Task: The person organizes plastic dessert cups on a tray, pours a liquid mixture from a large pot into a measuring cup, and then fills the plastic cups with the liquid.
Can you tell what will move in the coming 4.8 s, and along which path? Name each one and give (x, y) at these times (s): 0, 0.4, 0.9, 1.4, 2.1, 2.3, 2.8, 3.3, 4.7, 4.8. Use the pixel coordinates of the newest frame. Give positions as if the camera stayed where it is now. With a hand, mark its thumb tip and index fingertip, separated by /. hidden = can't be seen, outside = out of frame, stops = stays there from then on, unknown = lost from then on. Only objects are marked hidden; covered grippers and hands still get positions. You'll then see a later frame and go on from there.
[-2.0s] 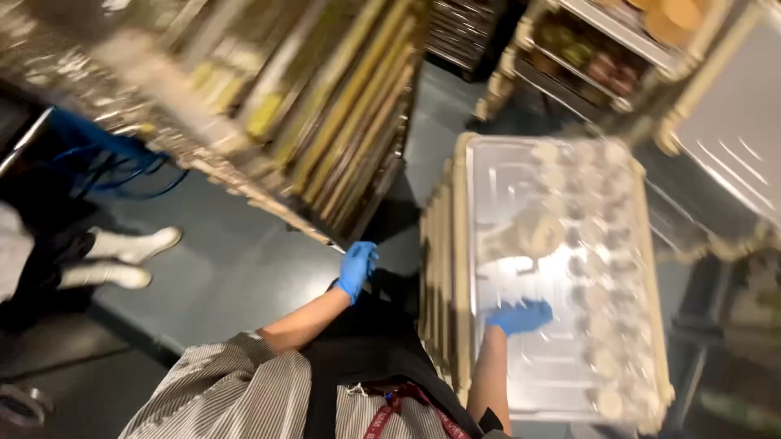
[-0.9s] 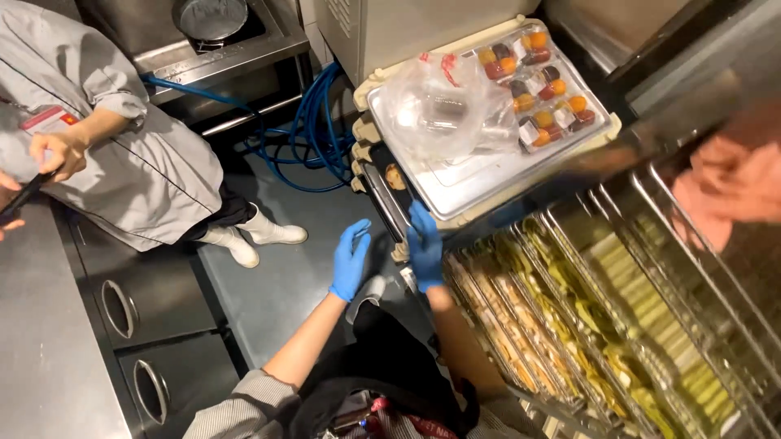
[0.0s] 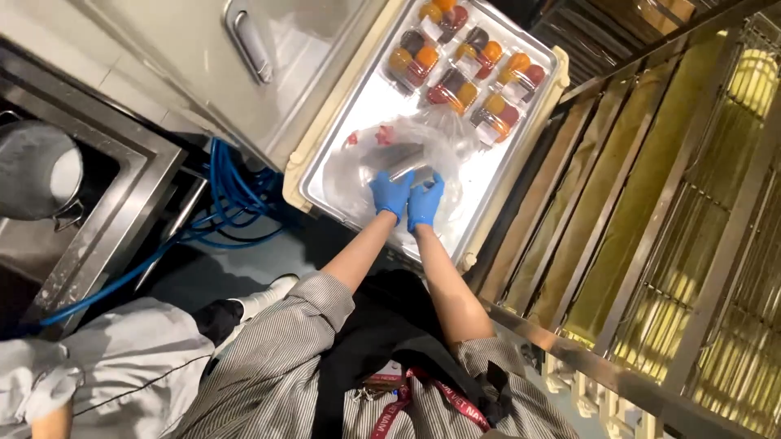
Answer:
stack of clear plastic cups: (400, 165) (407, 160) (410, 160) (401, 163) (375, 165) (371, 177) (376, 207) (438, 330) outside outside
translucent plastic bag with red print: (393, 168) (403, 156) (413, 155) (399, 157) (382, 164) (379, 168) (383, 173) (383, 173) hidden hidden
left hand: (416, 171)/(392, 168) (412, 162)/(382, 161) (400, 170)/(369, 162) (408, 190)/(385, 151) (371, 164)/(336, 160) (369, 172)/(341, 165) (351, 189)/(361, 191) (363, 303)/(399, 295) outside outside
right hand: (423, 187)/(437, 173) (440, 171)/(439, 153) (451, 175)/(450, 157) (425, 181)/(425, 157) (406, 193)/(413, 167) (398, 189)/(394, 182) (407, 212)/(411, 206) (436, 382)/(460, 351) outside outside

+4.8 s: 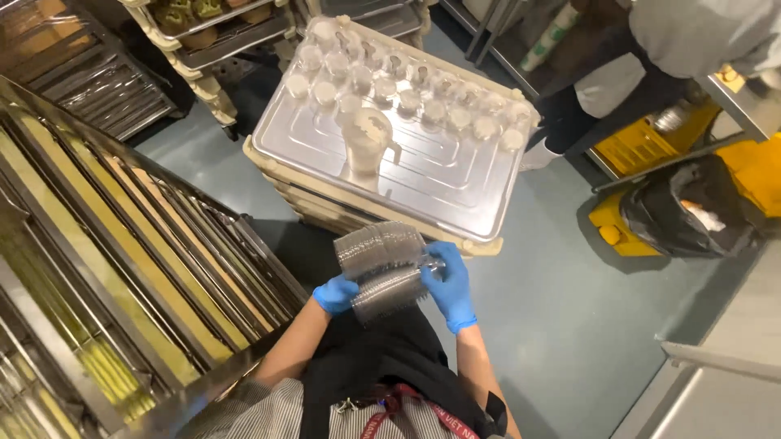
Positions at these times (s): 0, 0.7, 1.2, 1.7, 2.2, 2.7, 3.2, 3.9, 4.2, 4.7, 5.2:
stack of clear plastic cups: (384, 267) (301, 127) (242, 63) (260, 96) (311, 112) (319, 79) (298, 103) (349, 77) (335, 76) (318, 92) (321, 72)
clear plastic dessert cup: hidden (439, 106) (378, 120) (378, 111) (380, 97) stops
clear plastic dessert cup: hidden hidden hidden hidden hidden (417, 58) (402, 126) (404, 87) stops
clear plastic dessert cup: hidden hidden hidden hidden hidden hidden hidden (398, 93) (448, 100) (431, 132) (422, 120)
left hand: (356, 286)/(380, 262) (288, 124)/(308, 99) (293, 59)/(285, 64) (232, 67)/(272, 68) (297, 87)/(312, 86) (281, 68)/(324, 59) (282, 69)/(313, 84) (319, 77)/(356, 65) (308, 70)/(347, 61) (294, 68)/(333, 72) (285, 55)/(329, 55)
right hand: (424, 268)/(425, 251) (462, 106)/(447, 108) (381, 107)/(382, 112) (392, 102)/(389, 111) (371, 91)/(364, 57) (438, 74)/(426, 67) (420, 121)/(405, 130) (406, 105)/(399, 76) (467, 104)/(452, 97) (448, 134)/(440, 143) (406, 135)/(405, 132)

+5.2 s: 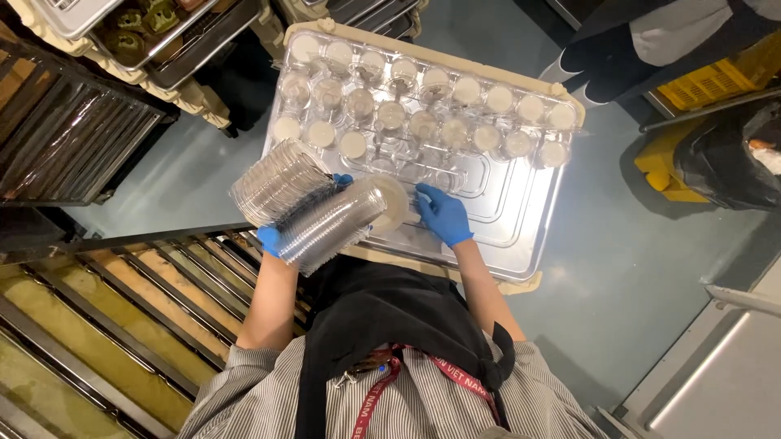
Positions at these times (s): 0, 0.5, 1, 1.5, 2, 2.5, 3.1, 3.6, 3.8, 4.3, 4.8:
stack of clear plastic cups: (307, 205) (350, 213) (363, 215) (352, 210) (381, 211) (383, 218) (363, 221) (390, 212) (395, 210) (347, 227) (302, 221)
clear plastic dessert cup: hidden (416, 200) (498, 154) (467, 175) stops
clear plastic dessert cup: hidden hidden hidden hidden (438, 207) (498, 169) (493, 182) (493, 186) (493, 188) stops
clear plastic dessert cup: hidden hidden hidden hidden hidden hidden hidden hidden (442, 203) (589, 174) (543, 195)
left hand: (260, 210)/(314, 169) (308, 240)/(351, 174) (328, 234)/(377, 178) (317, 230)/(371, 180) (349, 230)/(400, 181) (351, 233)/(404, 192) (331, 240)/(380, 188) (359, 244)/(403, 201) (363, 232)/(395, 203) (319, 243)/(366, 206) (264, 224)/(317, 182)
right hand: (420, 198)/(418, 188) (444, 199)/(432, 186) (526, 182)/(508, 163) (495, 179)/(487, 185) (447, 228)/(441, 196) (530, 193)/(511, 171) (528, 188)/(503, 181) (478, 198)/(458, 182) (449, 229)/(446, 192) (609, 197)/(596, 183) (570, 188)/(546, 194)

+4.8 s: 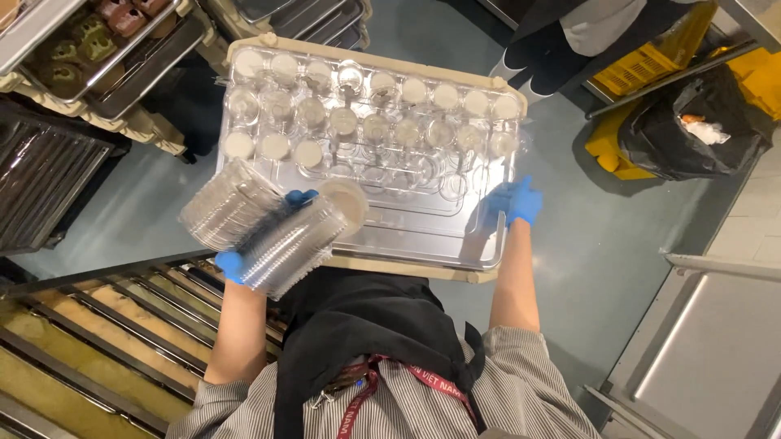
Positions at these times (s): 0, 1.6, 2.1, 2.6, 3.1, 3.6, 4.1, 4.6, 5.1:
stack of clear plastic cups: (262, 227) (202, 211) (236, 201) (247, 193) (269, 198) (281, 197) (303, 202) stops
translucent measuring jug: (343, 207) (343, 207) (343, 207) (342, 200) (340, 186) (256, 152) (237, 144) (232, 141) (226, 139)
left hand: (221, 234)/(274, 187) (175, 225)/(212, 187) (223, 215)/(246, 190) (224, 209)/(260, 172) (242, 208)/(290, 182) (264, 216)/(301, 188) (288, 220)/(310, 203) stops
right hand: (526, 172)/(506, 182) (506, 174)/(513, 169) unknown

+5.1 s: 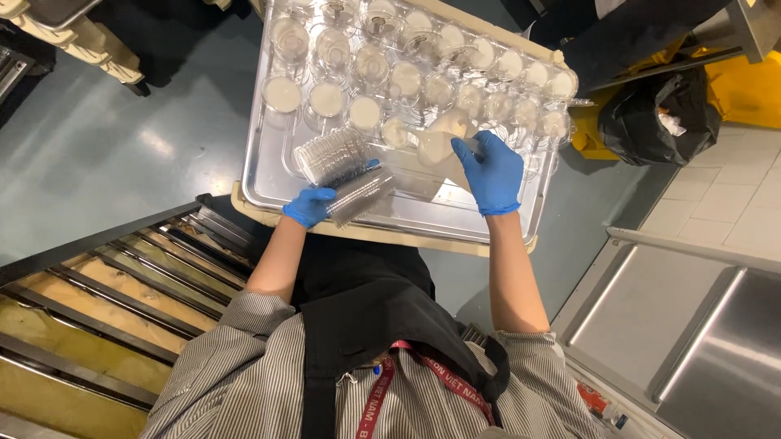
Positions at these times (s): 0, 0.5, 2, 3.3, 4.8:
stack of clear plastic cups: (344, 174) (344, 174) (372, 161) stops
translucent measuring jug: (448, 144) (450, 143) (489, 152) (490, 157) (492, 160)
left hand: (329, 191)/(348, 177) (329, 192)/(348, 176) (357, 179)/(381, 161) stops
right hand: (454, 143)/(472, 148) (455, 142)/(473, 147) (489, 148)/(505, 149) (488, 148)/(505, 152) (495, 150)/(509, 158)

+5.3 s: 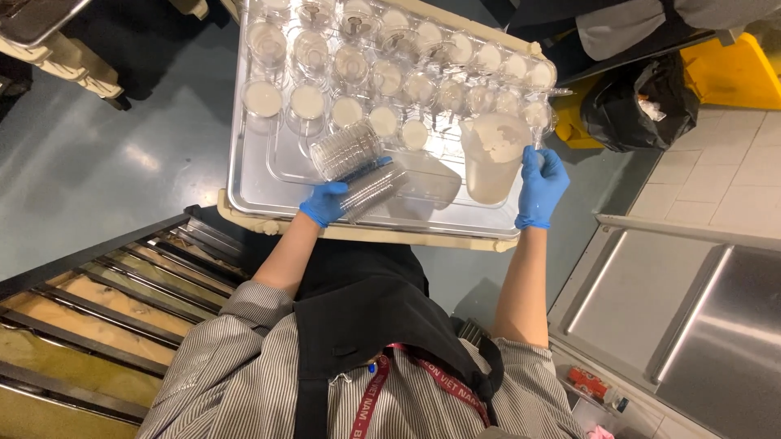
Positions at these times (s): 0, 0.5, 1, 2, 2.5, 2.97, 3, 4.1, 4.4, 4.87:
translucent measuring jug: (493, 156) (487, 157) (492, 153) (503, 150) (503, 143) (508, 138) (509, 138) (515, 142) (498, 151) (497, 162)
right hand: (526, 150)/(525, 158) (493, 149)/(510, 152) (494, 149)/(510, 149) (475, 155)/(494, 150) (463, 164)/(480, 168) (465, 167)/(481, 172) (466, 167)/(481, 172) (473, 167)/(488, 173) (496, 159)/(511, 163) (542, 160)/(538, 175)

